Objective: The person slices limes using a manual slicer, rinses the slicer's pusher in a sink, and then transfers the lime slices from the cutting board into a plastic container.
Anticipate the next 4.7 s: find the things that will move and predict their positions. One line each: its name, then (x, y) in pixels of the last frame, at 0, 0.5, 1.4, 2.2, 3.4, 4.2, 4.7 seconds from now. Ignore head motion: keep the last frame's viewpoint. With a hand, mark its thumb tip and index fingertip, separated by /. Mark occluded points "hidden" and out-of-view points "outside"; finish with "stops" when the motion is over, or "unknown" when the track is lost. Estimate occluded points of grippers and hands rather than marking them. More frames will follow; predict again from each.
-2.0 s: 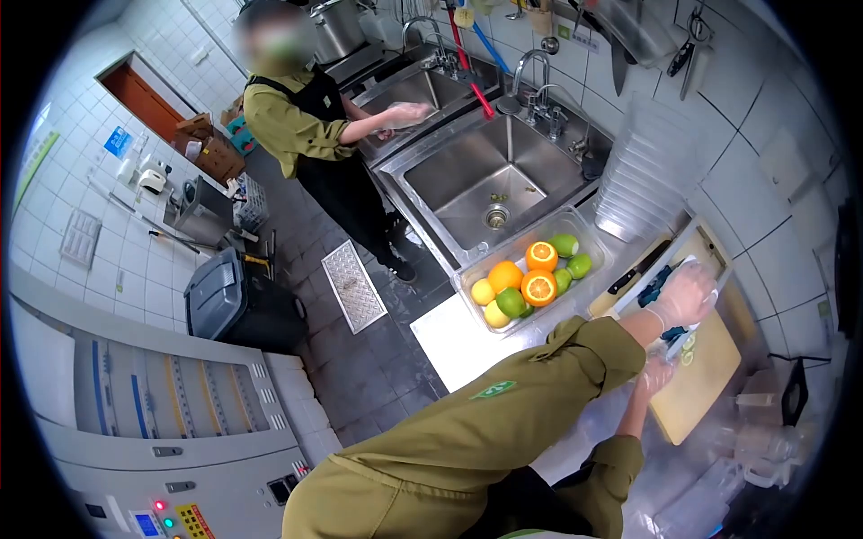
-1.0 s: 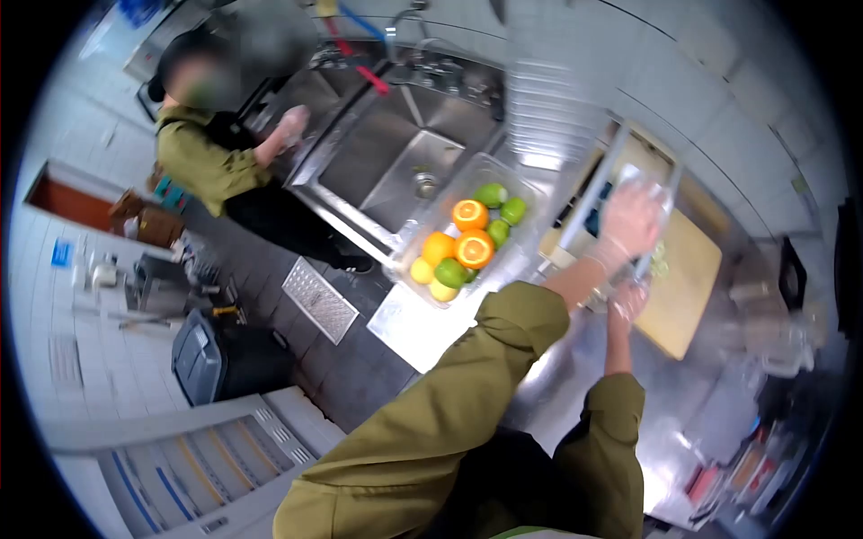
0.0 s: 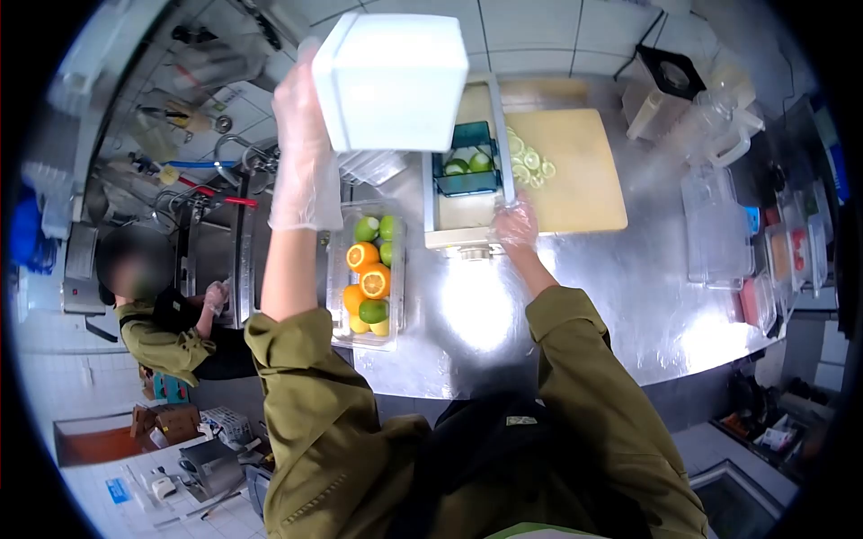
white plastic slicer pusher: (391, 84) (306, 192) (339, 375) (232, 428) (208, 283) (241, 262) (259, 266)
left hand: (316, 53)/(330, 50) (350, 247)/(354, 224) (393, 407)/(400, 380) (224, 431)/(207, 418) (196, 281)/(193, 263) (200, 262)/(202, 239) (231, 267)/(233, 257)
right hand: (499, 204)/(512, 193) (542, 212)/(545, 191) outside (257, 446)/(207, 406) (217, 271)/(226, 257) (268, 249)/(271, 244) (282, 251)/(282, 245)

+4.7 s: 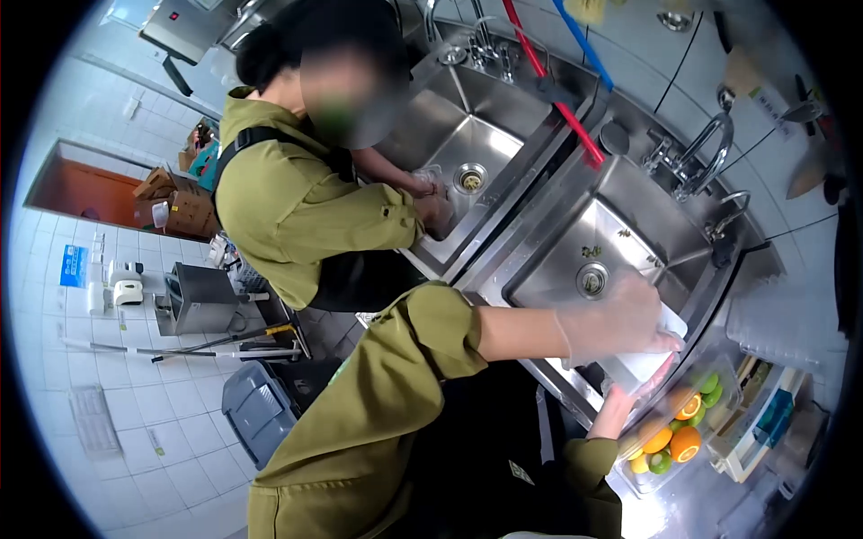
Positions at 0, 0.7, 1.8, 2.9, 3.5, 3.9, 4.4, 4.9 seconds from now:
white plastic slicer pusher: (647, 348) (633, 330) (619, 327) (632, 250) (637, 240) (637, 240) (625, 249) (612, 251)
left hand: (654, 348)/(642, 308) (631, 331)/(643, 288) (610, 324)/(609, 318) (622, 263)/(621, 259) (588, 285)/(594, 280) (594, 289)/(601, 285) (581, 288)/(584, 282) (576, 295)/(581, 290)
right hand: (671, 352)/(659, 321) (654, 342)/(643, 312) (643, 344)/(628, 331) (720, 238)/(718, 232) (703, 189)/(704, 194) (701, 188)/(702, 194) (630, 255)/(636, 257) (612, 262)/(608, 269)

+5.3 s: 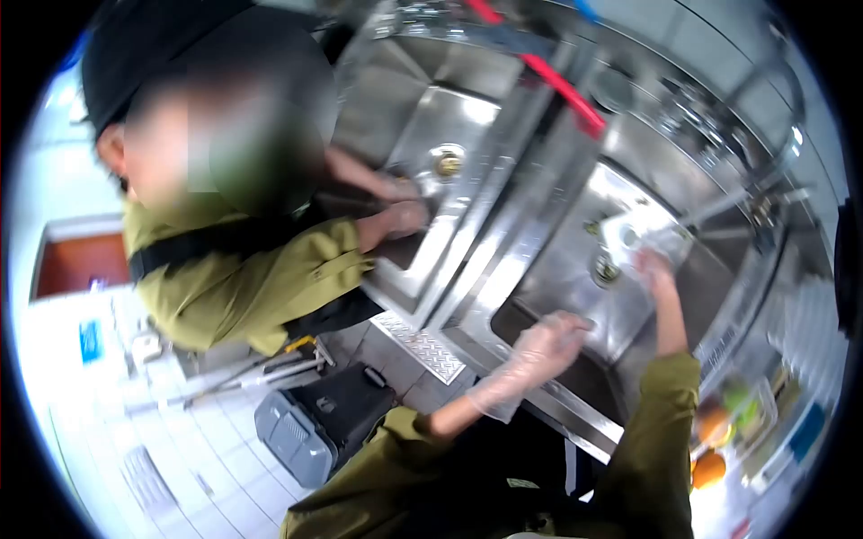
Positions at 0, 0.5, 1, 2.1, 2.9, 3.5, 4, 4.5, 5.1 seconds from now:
left hand: (580, 335)/(586, 325) (602, 333)/(600, 317) (640, 328)/(631, 326) (628, 363)/(626, 365) (632, 339)/(631, 332) (635, 332)/(639, 327) (630, 358)/(637, 350) (622, 348)/(630, 339) (596, 334)/(601, 328)
right hand: (642, 247)/(640, 250) (661, 248)/(657, 245) (661, 273)/(651, 265) (677, 272)/(651, 258) (687, 273)/(666, 253) (656, 274)/(657, 247) (676, 276)/(662, 251) (666, 254)/(663, 245) (741, 157)/(747, 155)

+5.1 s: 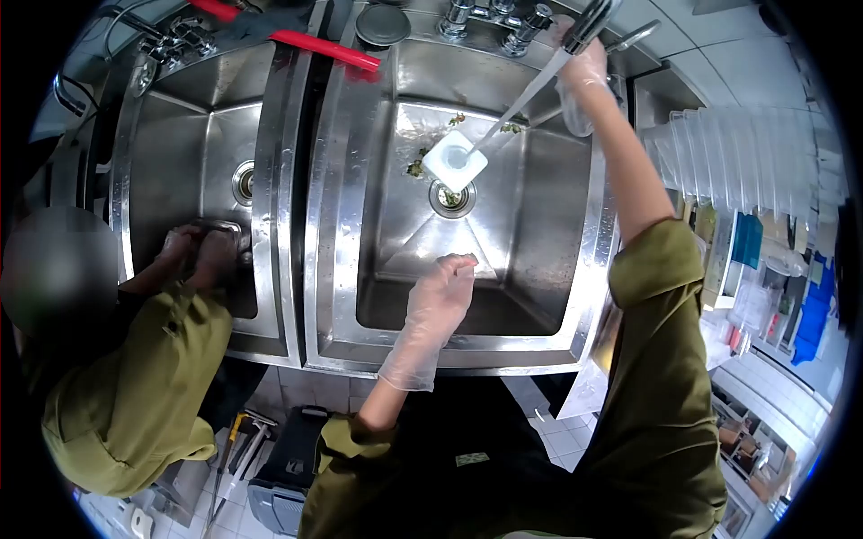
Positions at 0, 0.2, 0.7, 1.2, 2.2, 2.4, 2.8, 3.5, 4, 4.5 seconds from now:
white plastic slicer pusher: (454, 160) (454, 160) (453, 159) (447, 163) (440, 233) (432, 236) stops
left hand: (468, 273)/(469, 264) (461, 272)/(462, 264) (443, 260)/(450, 257) (434, 256)/(443, 257) (438, 228)/(420, 209) (439, 239)/(434, 211) (435, 249)/(436, 221) (447, 235)/(418, 222) (439, 245)/(436, 215) (441, 242)/(424, 215)
right hand: (550, 29)/(558, 25) (559, 26)/(561, 15) (464, 169)/(475, 149) (445, 177)/(457, 153) (459, 221)/(468, 213) (462, 224)/(467, 217) (449, 228)/(447, 225) (448, 223)/(447, 226) (449, 225)/(448, 227) (455, 224)/(452, 229)

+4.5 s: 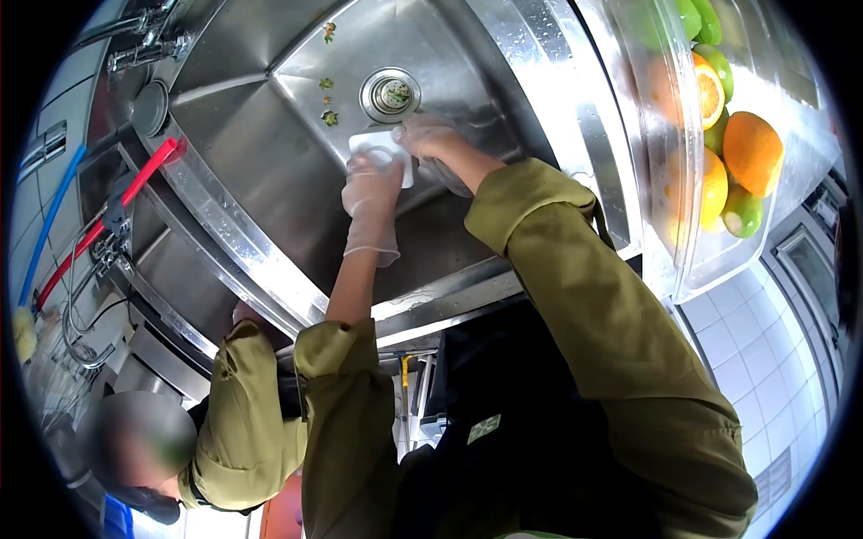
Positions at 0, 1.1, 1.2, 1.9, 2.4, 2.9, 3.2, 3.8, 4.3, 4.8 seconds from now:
white plastic slicer pusher: (383, 158) (374, 140) (373, 140) (519, 448) hidden hidden hidden hidden hidden hidden
left hand: (393, 166)/(359, 153) (391, 159)/(361, 137) (388, 159)/(360, 136) (520, 474)/(281, 488) unknown
right hand: (396, 134)/(407, 134) (390, 136)/(400, 133) (391, 138)/(401, 138) (739, 420)/(768, 383) unknown

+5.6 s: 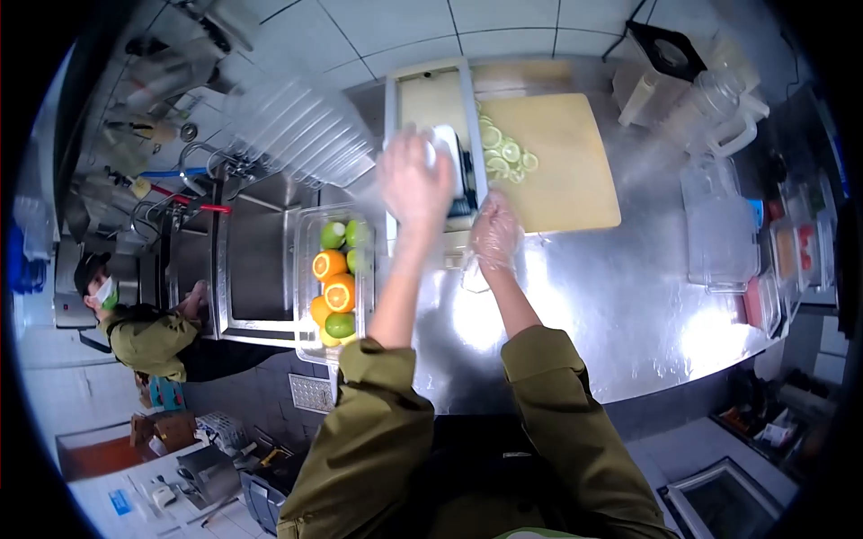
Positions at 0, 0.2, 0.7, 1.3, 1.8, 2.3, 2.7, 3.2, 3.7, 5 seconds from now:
white plastic slicer pusher: (434, 162) (427, 175) (426, 71) (436, 139) (427, 101) (422, 109) (429, 79) (434, 125) (433, 68) (438, 182)
teal slicer carriage: (453, 189) (457, 193) (442, 100) (453, 168) (451, 129) (454, 133) (449, 102) (452, 156) (443, 98) (453, 198)
left hand: (438, 150)/(425, 133) (440, 166)/(431, 139) (430, 57)/(426, 53) (436, 135)/(431, 117) (437, 99)/(428, 78) (435, 107)/(429, 86) (432, 73)/(418, 57) (441, 113)/(423, 103) (430, 61)/(429, 62) (438, 152)/(433, 147)

